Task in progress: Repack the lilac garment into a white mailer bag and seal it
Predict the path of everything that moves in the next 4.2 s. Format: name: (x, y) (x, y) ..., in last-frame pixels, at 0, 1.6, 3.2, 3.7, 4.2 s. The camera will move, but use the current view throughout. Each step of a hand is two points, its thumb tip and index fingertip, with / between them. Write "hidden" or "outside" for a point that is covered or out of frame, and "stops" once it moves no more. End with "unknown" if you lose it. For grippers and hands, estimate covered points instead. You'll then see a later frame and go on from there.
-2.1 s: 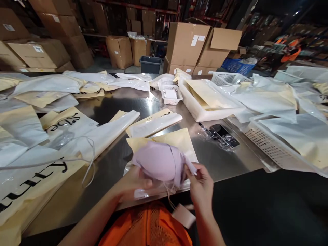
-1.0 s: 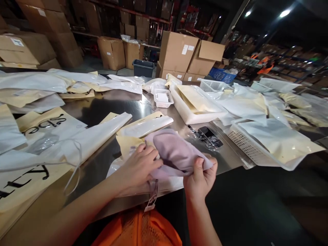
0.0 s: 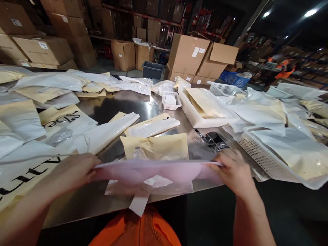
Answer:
lilac bra: (156, 171) (164, 173) (153, 160) (159, 170) hidden
right hand: (207, 161)/(215, 165) (223, 186)/(226, 177) unknown

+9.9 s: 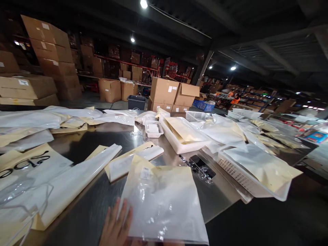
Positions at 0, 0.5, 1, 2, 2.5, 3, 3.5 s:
white and cream mailer bag with barcode label: (163, 200) (143, 197) (144, 195) (143, 193) (146, 190) (146, 187) (130, 209)
left hand: (127, 227)/(135, 211) (109, 237)/(119, 219) (112, 234)/(122, 219) (114, 245)/(120, 221) (108, 233)/outside (115, 237)/outside (78, 226)/(81, 221)

